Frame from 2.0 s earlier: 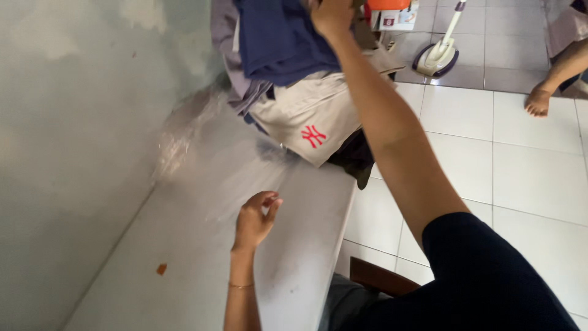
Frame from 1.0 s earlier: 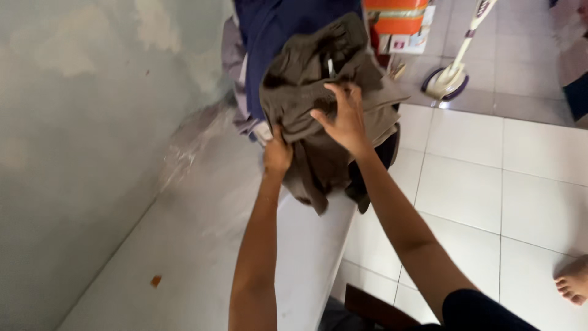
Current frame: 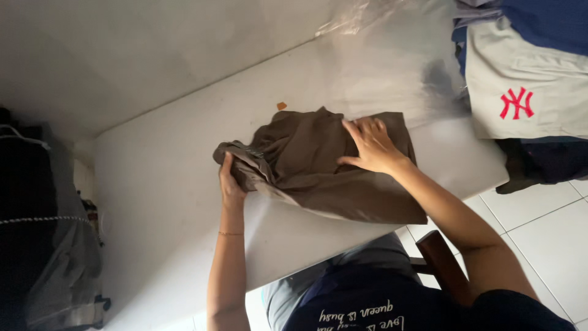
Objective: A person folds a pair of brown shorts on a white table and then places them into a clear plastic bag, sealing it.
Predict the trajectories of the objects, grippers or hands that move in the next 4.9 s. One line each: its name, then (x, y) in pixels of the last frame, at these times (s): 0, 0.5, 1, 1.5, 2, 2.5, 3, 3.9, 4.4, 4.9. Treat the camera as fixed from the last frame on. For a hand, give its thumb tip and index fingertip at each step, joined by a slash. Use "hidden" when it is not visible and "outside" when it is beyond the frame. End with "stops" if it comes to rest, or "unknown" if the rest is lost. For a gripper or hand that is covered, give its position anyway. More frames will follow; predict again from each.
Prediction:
brown shorts: (322, 165) (292, 161) (283, 164) (286, 174) (272, 162) (258, 171) (269, 178) (283, 177) (283, 190) (281, 191)
left hand: (235, 147)/(229, 153) (172, 208)/(196, 201) (198, 183)/(225, 192) (197, 167)/(208, 166) (188, 179)/(200, 193) (134, 210)/(158, 190) (160, 212)/(169, 197) (180, 202)/(190, 208) (163, 221)/(183, 254) (179, 214)/(185, 210)
right hand: (341, 168)/(343, 133) (330, 137)/(330, 135) (284, 193)/(279, 195) (304, 141)/(307, 127) (333, 112)/(340, 107) (362, 185)/(361, 168) (331, 110)/(330, 105) (361, 145)/(359, 131) (363, 184)/(354, 181) (346, 151)/(349, 148)

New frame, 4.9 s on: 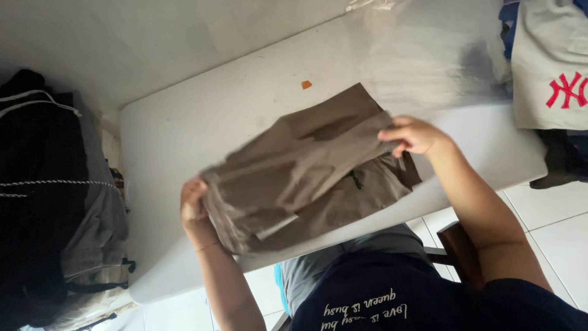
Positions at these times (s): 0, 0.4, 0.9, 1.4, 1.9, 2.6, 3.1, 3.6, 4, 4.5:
brown shorts: (308, 173) (311, 156) (309, 156) (311, 158) (305, 147) (309, 140) (305, 149) stops
left hand: (208, 187)/(213, 184) (233, 154)/(228, 161) (227, 152)/(219, 159) (238, 132)/(226, 137) (218, 131)/(203, 140) (365, 224)/(361, 211) (389, 175)/(385, 177) (364, 181)/(354, 160) (331, 120)/(325, 112) (271, 152)/(268, 159)
right hand: (379, 137)/(382, 135) (349, 116)/(367, 100) (341, 94)/(364, 78) (349, 108)/(360, 100) (355, 89)/(370, 77) (267, 205)/(265, 203) (359, 78)/(359, 78) (325, 110)/(331, 92) (324, 107)/(330, 88) (320, 115)/(322, 98)

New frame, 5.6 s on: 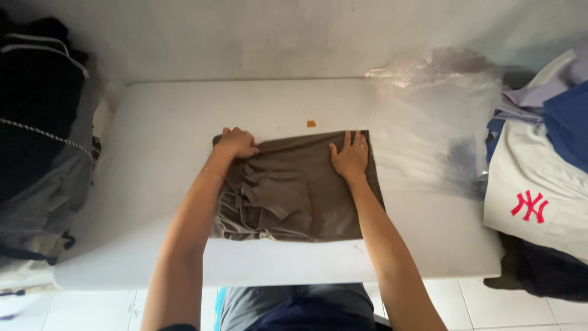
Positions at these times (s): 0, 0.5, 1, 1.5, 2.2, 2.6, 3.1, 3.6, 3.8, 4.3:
left hand: (259, 152)/(251, 151) (250, 143)/(241, 144) (234, 144)/(227, 149) (233, 151)/(232, 149) (247, 151)/(241, 145) (248, 156)/(240, 140) (228, 225)/(213, 233) (219, 227)/(212, 228) (217, 230)/(206, 228) (245, 227)/(239, 224)
right hand: (332, 150)/(350, 140) (332, 151)/(350, 139) (332, 152)/(351, 139) (333, 151)/(352, 138) (327, 158)/(339, 143) (326, 183)/(332, 163) (342, 223)/(347, 197) (340, 226)/(346, 200) (341, 230)/(348, 202) (268, 242)/(262, 229)

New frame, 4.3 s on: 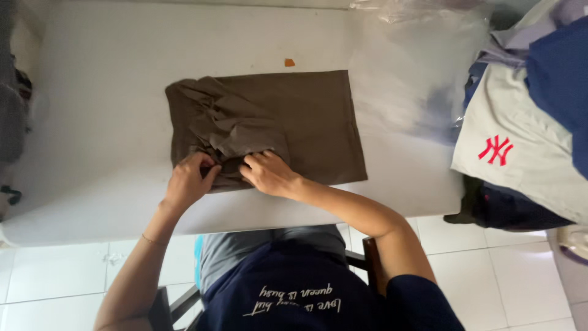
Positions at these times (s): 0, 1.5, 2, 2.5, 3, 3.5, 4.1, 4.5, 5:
brown shorts: (266, 131) (277, 135) (279, 138) (276, 136) (280, 134) (281, 136) (280, 139) (285, 134) (283, 133)
left hand: (219, 171)/(212, 169) (215, 127)/(214, 121) (206, 95)/(207, 86) (209, 82)/(201, 85) (236, 113)/(223, 99) (229, 130)/(218, 110) (228, 143)/(223, 128) (230, 206)/(235, 191) (226, 200)/(227, 198)
right hand: (244, 186)/(237, 173) (307, 166)/(304, 146) (346, 79)/(349, 88) (335, 81)/(342, 77) (338, 90)/(350, 90) (341, 148)/(348, 138) (364, 172)/(371, 162) (359, 157)/(363, 152) (368, 179)/(364, 163)

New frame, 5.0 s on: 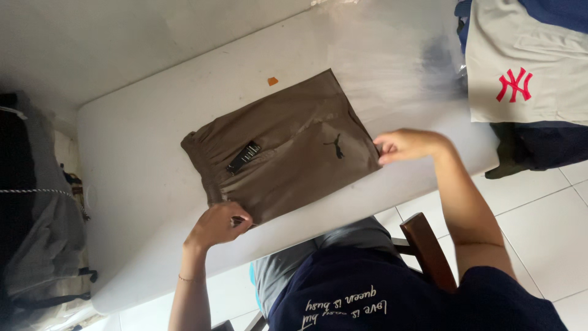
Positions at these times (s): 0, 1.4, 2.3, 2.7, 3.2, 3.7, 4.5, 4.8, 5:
left hand: (250, 228)/(251, 226) (263, 152)/(242, 135) (232, 136)/(225, 135) (240, 141)/(232, 130) (275, 156)/(260, 136) (284, 143)/(272, 124) (253, 234)/(249, 221) (234, 238)/(239, 216) (233, 236)/(233, 225)
right hand: (380, 164)/(373, 150) (300, 112)/(305, 92) (298, 104)/(306, 85) (293, 109)/(299, 91) (307, 141)/(310, 116) (315, 228)/(293, 210) (374, 186)/(364, 166) (388, 173)/(378, 167) (384, 168)/(378, 166)

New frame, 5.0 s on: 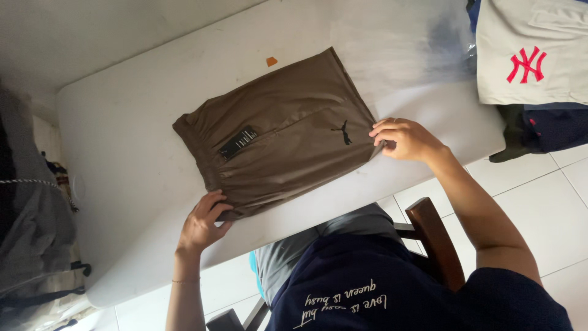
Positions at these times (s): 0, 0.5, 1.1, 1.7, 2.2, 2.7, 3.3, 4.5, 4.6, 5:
brown shorts: (280, 134) (279, 138) (280, 144) (273, 144) (244, 162) (235, 161) (262, 149) (259, 146) stops
left hand: (232, 225)/(232, 214) (228, 226)/(226, 221) (380, 182)/(378, 170) (368, 161)/(372, 158) (242, 226)/(234, 216) (221, 236)/(217, 230) (193, 170)/(193, 168) (239, 220)/(228, 219) (237, 219)/(228, 219) (234, 224)/(227, 223)
right hand: (387, 152)/(381, 150) (388, 158)/(384, 154) (327, 69)/(323, 65) (316, 62)/(315, 51) (192, 89)/(188, 90) (201, 104)/(195, 95) (317, 134)/(327, 123) (337, 134)/(339, 128) (336, 134)/(339, 128) (327, 127)/(325, 111)

